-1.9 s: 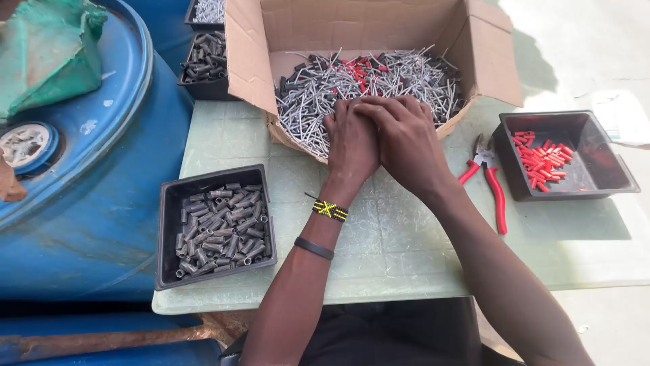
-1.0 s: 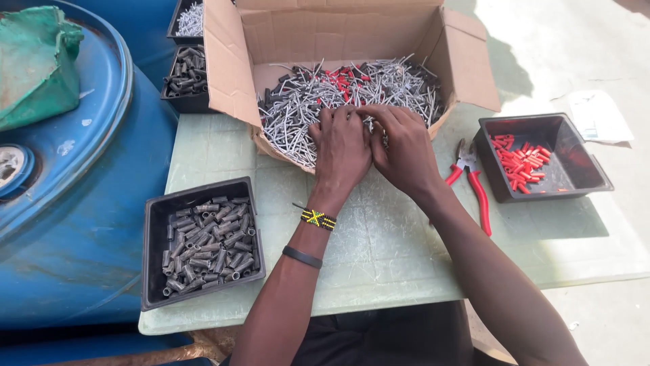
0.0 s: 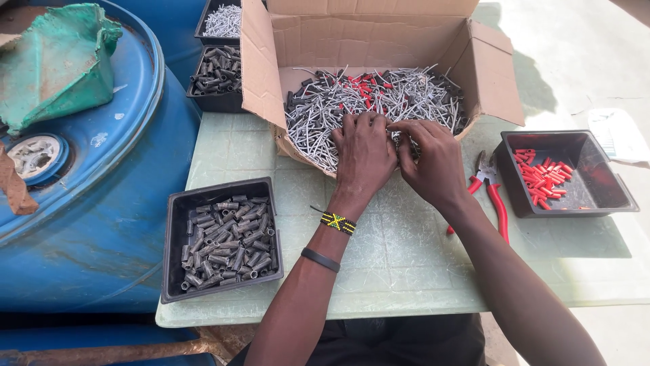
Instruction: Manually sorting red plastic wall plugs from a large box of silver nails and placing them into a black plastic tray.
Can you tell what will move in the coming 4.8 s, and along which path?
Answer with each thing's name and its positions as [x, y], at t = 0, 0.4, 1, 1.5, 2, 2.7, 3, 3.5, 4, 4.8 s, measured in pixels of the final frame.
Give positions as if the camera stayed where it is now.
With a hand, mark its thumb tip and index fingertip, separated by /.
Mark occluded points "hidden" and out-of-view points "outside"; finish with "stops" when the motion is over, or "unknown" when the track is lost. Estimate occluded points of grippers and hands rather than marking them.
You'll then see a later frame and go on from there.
left hand: [386, 138]/[387, 128] [387, 143]/[390, 131] [387, 96]/[384, 99] [386, 109]/[384, 97] [386, 109]/[383, 100] [385, 109]/[384, 100] [385, 110]/[383, 101] [386, 114]/[383, 102] stops
right hand: [405, 136]/[389, 128] [418, 112]/[395, 103] [391, 122]/[389, 97] [390, 122]/[388, 99] [391, 121]/[388, 99] [394, 120]/[390, 100] [392, 118]/[389, 99] [391, 123]/[388, 101] [392, 122]/[388, 102] [411, 97]/[399, 86]

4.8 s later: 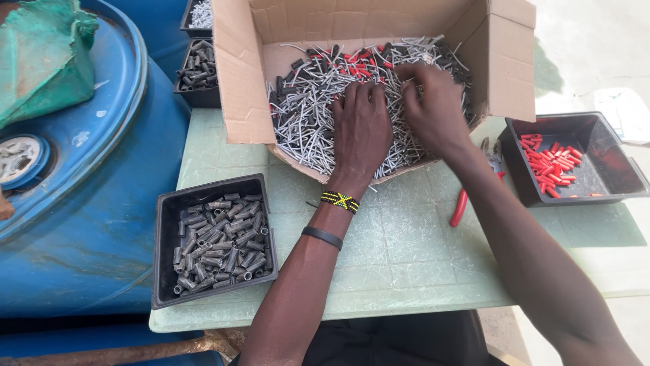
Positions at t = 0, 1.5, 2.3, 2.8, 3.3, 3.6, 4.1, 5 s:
dark grey plastic sleeve: hidden [386, 54] [390, 88] [390, 94] [385, 81] [388, 79] [392, 83] [397, 83]
silver metal nail: hidden [362, 47] [380, 69] [395, 79] hidden hidden hidden hidden
left hand: [380, 104]/[382, 90] [381, 106]/[379, 101] [383, 106]/[382, 85] [394, 103]/[382, 99] [375, 91]/[375, 90] [379, 89]/[380, 87] [396, 93]/[388, 91] [398, 95]/[394, 101]
right hand: [409, 83]/[395, 71] [378, 57]/[372, 61] [387, 89]/[380, 79] [394, 81]/[386, 81] [418, 60]/[408, 60] [398, 77]/[383, 78] [399, 78]/[387, 74] [401, 82]/[399, 81]

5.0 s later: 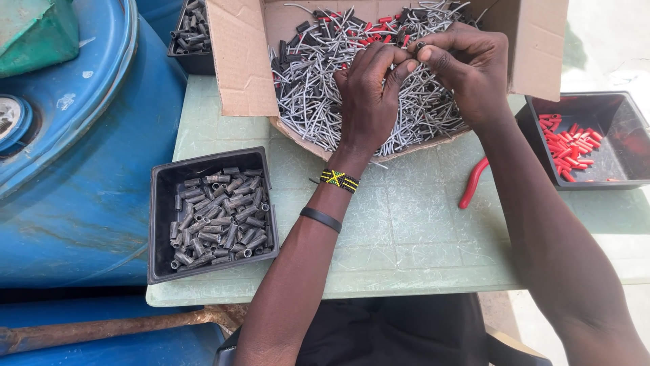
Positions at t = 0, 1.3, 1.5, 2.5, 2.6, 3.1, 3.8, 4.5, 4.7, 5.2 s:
dark grey plastic sleeve: [414, 48] [236, 158] [209, 173] hidden hidden hidden hidden hidden hidden hidden
dark grey plastic sleeve: hidden hidden hidden hidden hidden hidden [398, 47] [400, 46] [426, 32] hidden
left hand: [414, 62]/[409, 70] [392, 87]/[409, 86] [396, 86]/[410, 85] [387, 82]/[379, 72] [387, 82]/[379, 72] [388, 86]/[386, 71] [397, 72]/[390, 47] [390, 63]/[396, 46] [387, 82]/[400, 66] [387, 80]/[399, 82]
right hand: [419, 47]/[416, 46] [227, 167]/[226, 155] [218, 179]/[197, 165] [395, 51]/[396, 31] [394, 47]/[401, 36] [414, 48]/[411, 36] [406, 49]/[401, 37] [402, 55]/[403, 43] [410, 42]/[422, 34] [263, 170]/[246, 142]

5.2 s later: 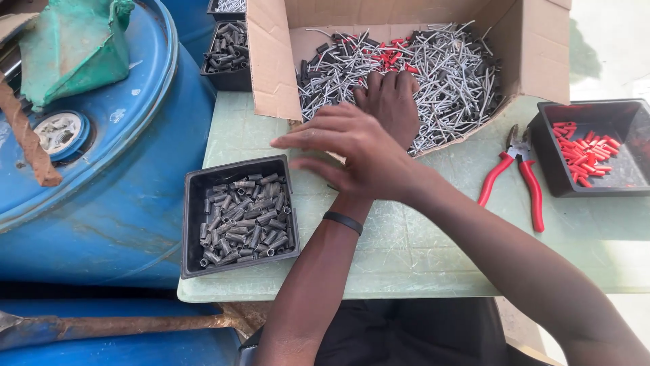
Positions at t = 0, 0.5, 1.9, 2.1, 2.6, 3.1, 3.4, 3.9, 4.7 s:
red plastic wall plug: hidden hidden [408, 35] [412, 22] hidden hidden hidden hidden hidden
bent silver metal nail: hidden hidden hidden hidden hidden [405, 23] [432, 4] [432, 51] hidden
left hand: [401, 91]/[413, 93] [405, 92]/[414, 91] [408, 86]/[409, 88] [409, 85]/[409, 89] [407, 87]/[409, 85] [409, 88]/[411, 88] [410, 86]/[410, 88] [405, 95]/[409, 82] [400, 78]/[400, 86]
right hand: [289, 170]/[275, 144] [406, 36]/[393, 35] [402, 34]/[402, 36] [412, 19]/[400, 18] [412, 47]/[392, 59] [393, 38]/[388, 43] [413, 23]/[412, 19] [411, 70]/[412, 67] [442, 22]/[439, 9]

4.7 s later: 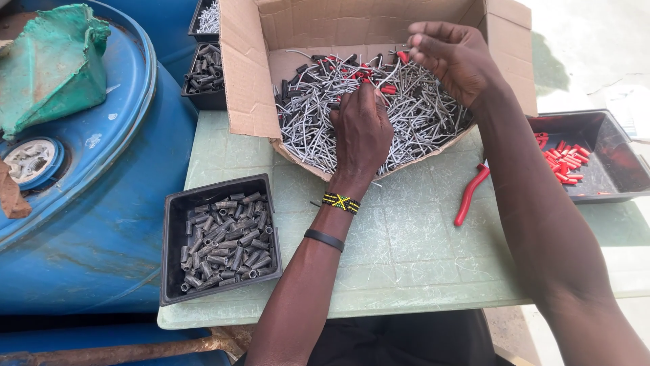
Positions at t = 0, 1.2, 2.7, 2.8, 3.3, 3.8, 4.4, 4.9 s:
red plastic wall plug: [402, 56] [393, 134] hidden hidden hidden hidden hidden [391, 104]
left hand: [376, 96]/[378, 104] [361, 101]/[368, 88] [381, 96]/[387, 89] [389, 87]/[395, 83] [377, 92]/[382, 83] [378, 99]/[384, 99] [377, 102]/[386, 99] [376, 104]/[385, 91]
right hand: [414, 42]/[410, 31] [398, 140]/[385, 129] [393, 97]/[394, 92] [394, 98]/[393, 90] [431, 75]/[421, 86] [394, 107]/[393, 97] stops

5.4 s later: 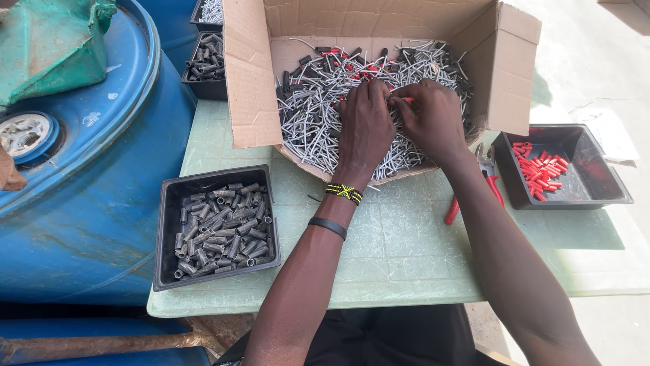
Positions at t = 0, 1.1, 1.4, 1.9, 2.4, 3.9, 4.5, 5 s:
red plastic wall plug: [392, 101] [414, 81] [571, 86] hidden hidden hidden hidden hidden
red plastic wall plug: [408, 100] [446, 82] [616, 98] [580, 122] hidden hidden [549, 148] [549, 148]
left hand: [378, 103]/[388, 94] [395, 98]/[396, 97] [392, 103]/[391, 100] [390, 104]/[389, 100] [389, 105]/[388, 98] [391, 102]/[393, 102] [408, 101]/[409, 85] [396, 93]/[394, 83]
right hand: [396, 101]/[393, 95] [416, 75]/[416, 79] [577, 83]/[576, 79] [588, 126]/[555, 98] [580, 146]/[558, 119] [546, 133]/[532, 96] [416, 98]/[398, 54] [399, 89]/[398, 84]

